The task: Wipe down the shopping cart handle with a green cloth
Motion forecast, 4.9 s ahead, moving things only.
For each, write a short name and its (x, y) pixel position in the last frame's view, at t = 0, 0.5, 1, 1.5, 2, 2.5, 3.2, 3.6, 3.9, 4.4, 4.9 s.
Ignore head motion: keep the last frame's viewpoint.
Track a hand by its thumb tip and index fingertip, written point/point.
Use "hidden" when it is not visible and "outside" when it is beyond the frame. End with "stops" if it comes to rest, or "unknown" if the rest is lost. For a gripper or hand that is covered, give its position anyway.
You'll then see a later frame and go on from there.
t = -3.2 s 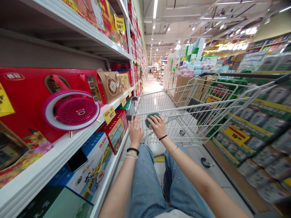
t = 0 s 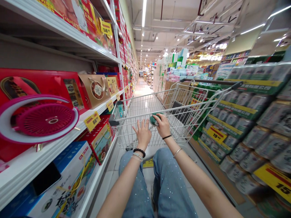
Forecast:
green cloth: (155, 119) (155, 121) (157, 120) (159, 121) (163, 119) (168, 117) (171, 118) (175, 119) (174, 120) (170, 122) (163, 119)
wire shopping cart: (165, 117) (164, 117) (163, 117) (162, 117) (161, 116) (160, 117) stops
left hand: (147, 131)/(148, 120) (146, 132)/(147, 120) (145, 133)/(147, 120) (145, 133)/(146, 120) (145, 133)/(145, 120) (145, 132)/(145, 120) (144, 132)/(144, 120) (155, 132)/(155, 121) (161, 131)/(161, 118) (156, 130)/(156, 117) (155, 128)/(155, 118)
right hand: (160, 123)/(152, 117) (160, 124)/(153, 119) (162, 124)/(156, 119) (165, 123)/(158, 118) (168, 123)/(161, 117) (172, 121)/(166, 115) (176, 123)/(170, 117) (178, 122)/(173, 119) (177, 123)/(172, 120) (174, 127)/(168, 122) (166, 121)/(160, 115)

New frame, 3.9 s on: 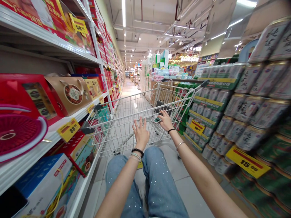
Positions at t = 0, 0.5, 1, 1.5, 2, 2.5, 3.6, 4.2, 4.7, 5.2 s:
green cloth: (158, 119) (154, 121) (147, 119) (143, 119) (148, 117) (148, 118) (152, 117) (159, 114) stops
wire shopping cart: (142, 117) (142, 118) (142, 118) (141, 118) (140, 120) (139, 118) (137, 117) stops
left hand: (146, 131)/(145, 119) (141, 130)/(140, 118) (139, 129)/(139, 119) (138, 129)/(139, 119) (138, 130)/(138, 119) (138, 130)/(138, 119) (138, 129)/(138, 119) (141, 127)/(139, 118) (151, 122)/(152, 114) (148, 122)/(150, 115)
right hand: (161, 121)/(156, 119) (158, 126)/(152, 122) (150, 121)/(143, 116) (148, 120)/(143, 115) (151, 120)/(145, 115) (152, 120)/(146, 115) (157, 118)/(151, 113) (164, 118)/(157, 111) (162, 117)/(155, 112) (162, 116)/(156, 112)

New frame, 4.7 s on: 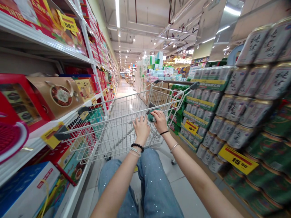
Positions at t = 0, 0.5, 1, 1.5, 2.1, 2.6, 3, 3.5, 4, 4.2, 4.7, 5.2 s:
green cloth: (151, 116) (153, 116) (154, 117) (158, 111) (163, 114) (179, 96) (185, 95) (188, 92) (181, 92) (181, 92) (182, 93) (175, 99)
wire shopping cart: (130, 119) (129, 121) (126, 120) (127, 120) (127, 120) (126, 121) (127, 118) (128, 116) (131, 113) (132, 112) (133, 114) (131, 113)
left hand: (146, 125)/(146, 116) (142, 125)/(144, 117) (139, 127)/(142, 118) (138, 127)/(141, 118) (138, 126)/(141, 118) (137, 126)/(140, 118) (138, 126)/(140, 117) (137, 126)/(139, 117) (154, 116)/(156, 108) (169, 106)/(169, 94) (167, 111)/(169, 96) (165, 112)/(168, 98)
right hand: (156, 120)/(149, 114) (156, 118)/(150, 114) (159, 119)/(152, 114) (163, 115)/(157, 109) (167, 119)/(161, 112) (179, 102)/(178, 91) (184, 101)/(185, 89) (187, 99)/(188, 87) (182, 98)/(181, 87) (182, 99)/(182, 88) (183, 101)/(182, 89) (178, 104)/(174, 95)

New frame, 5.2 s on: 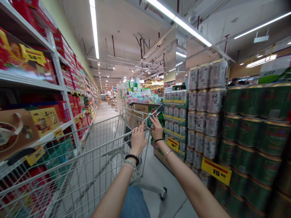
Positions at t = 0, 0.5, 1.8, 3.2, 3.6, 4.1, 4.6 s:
green cloth: (150, 122) (149, 122) (139, 133) (127, 145) (129, 136) (130, 134) (100, 148)
wire shopping cart: (103, 146) (107, 146) (98, 155) (96, 159) (98, 159) (98, 159) (99, 157)
left hand: (142, 137)/(143, 123) (141, 137)/(142, 124) (121, 149)/(124, 135) (119, 153)/(121, 138) (96, 162)/(98, 148) (95, 164)/(99, 148) (90, 166)/(94, 150)
right hand: (154, 127)/(149, 118) (153, 128)/(147, 119) (144, 138)/(136, 130) (135, 147)/(126, 142) (135, 140)/(128, 131) (133, 137)/(126, 132) (108, 150)/(98, 145)

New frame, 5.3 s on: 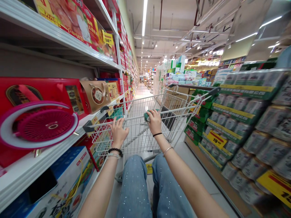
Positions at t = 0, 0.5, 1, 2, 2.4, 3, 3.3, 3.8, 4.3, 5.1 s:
green cloth: (147, 116) (168, 112) (173, 110) (163, 119) (160, 119) (156, 119) (179, 115) (156, 119) (177, 113) (172, 112)
left hand: (126, 127)/(125, 119) (127, 128)/(127, 120) (131, 127)/(130, 119) (150, 125)/(151, 116) (151, 124)/(152, 116) (150, 124)/(151, 116) (149, 125)/(151, 116) (150, 125)/(152, 116) (139, 127)/(139, 118) (119, 130)/(120, 120)
right hand: (152, 119)/(146, 113) (171, 116)/(166, 108) (176, 112)/(172, 107) (166, 122)/(161, 117) (163, 122)/(158, 116) (160, 122)/(156, 117) (183, 118)/(179, 111) (161, 123)/(155, 117) (180, 118)/(177, 109) (173, 117)/(172, 107)

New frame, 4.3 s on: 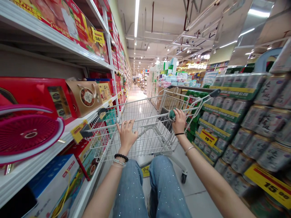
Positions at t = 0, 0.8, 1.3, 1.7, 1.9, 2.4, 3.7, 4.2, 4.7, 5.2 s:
green cloth: (172, 114) (167, 113) (142, 120) (147, 116) (129, 125) (148, 118) (144, 118) (160, 117) (134, 129) (131, 129)
wire shopping cart: (148, 124) (148, 124) (152, 122) (151, 121) (150, 120) (147, 119) (151, 120) (156, 121) stops
left hand: (134, 131)/(134, 121) (113, 135)/(114, 124) (116, 133)/(118, 124) (116, 134)/(116, 124) (121, 134)/(121, 124) (131, 135)/(134, 124) (129, 134)/(131, 126) (125, 135)/(128, 130) (124, 136)/(128, 130) (123, 140)/(123, 130)
right hand: (175, 119)/(172, 110) (169, 119)/(167, 109) (146, 124)/(142, 115) (149, 122)/(146, 113) (135, 130)/(128, 121) (150, 123)/(146, 115) (144, 118)/(143, 118) (163, 120)/(157, 115) (139, 133)/(133, 124) (136, 133)/(132, 123)

